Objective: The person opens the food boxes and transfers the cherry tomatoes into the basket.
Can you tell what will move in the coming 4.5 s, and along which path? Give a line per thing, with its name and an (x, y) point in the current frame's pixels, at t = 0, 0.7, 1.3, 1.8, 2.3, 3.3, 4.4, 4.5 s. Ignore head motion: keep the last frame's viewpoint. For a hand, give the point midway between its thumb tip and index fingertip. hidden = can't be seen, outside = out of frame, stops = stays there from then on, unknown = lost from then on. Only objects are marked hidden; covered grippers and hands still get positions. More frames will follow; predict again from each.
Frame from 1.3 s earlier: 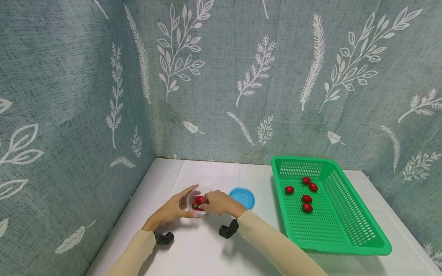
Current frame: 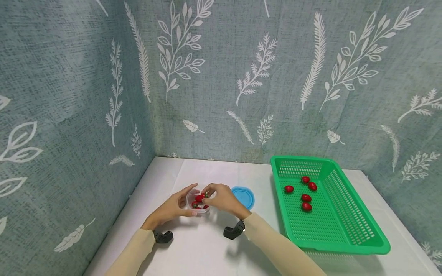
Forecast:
red cherry tomato: (202, 197) (208, 191) (230, 183) (252, 181) (277, 179) (301, 192) (296, 200) (296, 200)
right hand: (197, 197) (199, 193) (220, 184) (242, 182) (268, 180) (292, 192) (283, 182) (279, 180)

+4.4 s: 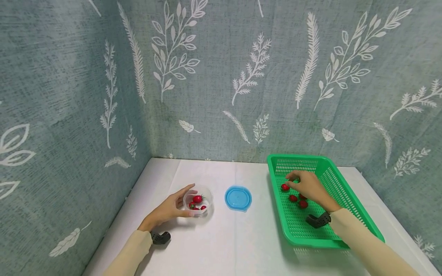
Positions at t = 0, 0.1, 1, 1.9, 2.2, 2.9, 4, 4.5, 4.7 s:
right hand: (279, 180) (276, 179) (236, 178) (201, 191) (197, 198) (193, 207) (194, 209) (196, 207) (196, 204)

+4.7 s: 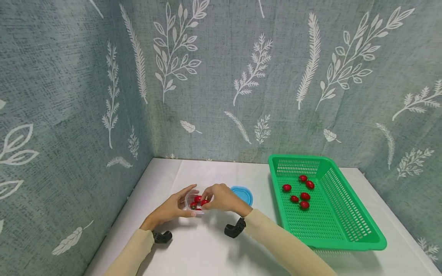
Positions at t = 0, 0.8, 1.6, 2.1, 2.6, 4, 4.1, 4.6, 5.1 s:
red cherry tomato: (204, 202) (220, 188) (249, 181) (274, 177) (296, 181) (314, 196) stops
right hand: (197, 204) (213, 191) (241, 183) (265, 179) (287, 182) (310, 191) (309, 189) (287, 179) (261, 176)

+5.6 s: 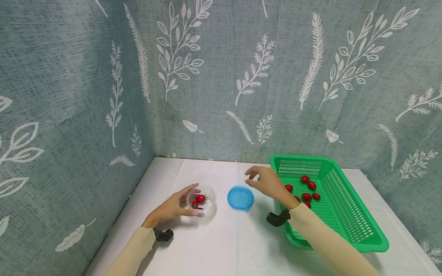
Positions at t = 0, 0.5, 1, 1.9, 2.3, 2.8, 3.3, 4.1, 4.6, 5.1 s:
red cherry tomato: (195, 205) (195, 205) (195, 205) (195, 205) (195, 205) (195, 205) (195, 205) (201, 201) (204, 199) (210, 192)
right hand: (239, 179) (219, 185) (203, 197) (195, 205) (195, 207) (191, 207) (191, 208) (194, 204) (196, 200) (201, 193)

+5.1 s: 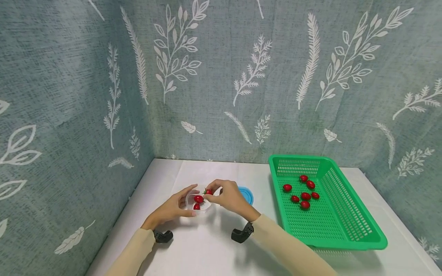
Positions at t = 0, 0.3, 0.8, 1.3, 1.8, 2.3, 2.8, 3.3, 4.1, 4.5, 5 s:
red cherry tomato: (209, 192) (215, 188) (234, 183) (256, 181) (281, 182) (295, 191) (299, 203) (297, 208) stops
right hand: (200, 193) (205, 190) (224, 184) (246, 183) (270, 183) (284, 193) (290, 205) (290, 201) (266, 181) (244, 182) (219, 188)

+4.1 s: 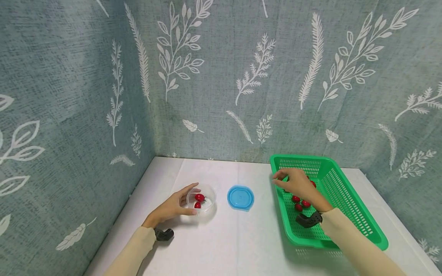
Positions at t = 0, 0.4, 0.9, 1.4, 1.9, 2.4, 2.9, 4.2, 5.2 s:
red cherry tomato: (198, 205) (198, 205) (198, 205) (198, 205) (198, 205) (198, 205) (196, 206) (195, 205) (205, 193)
right hand: (267, 180) (245, 181) (220, 187) (202, 196) (195, 203) (191, 205) (190, 206) (188, 208) (196, 193)

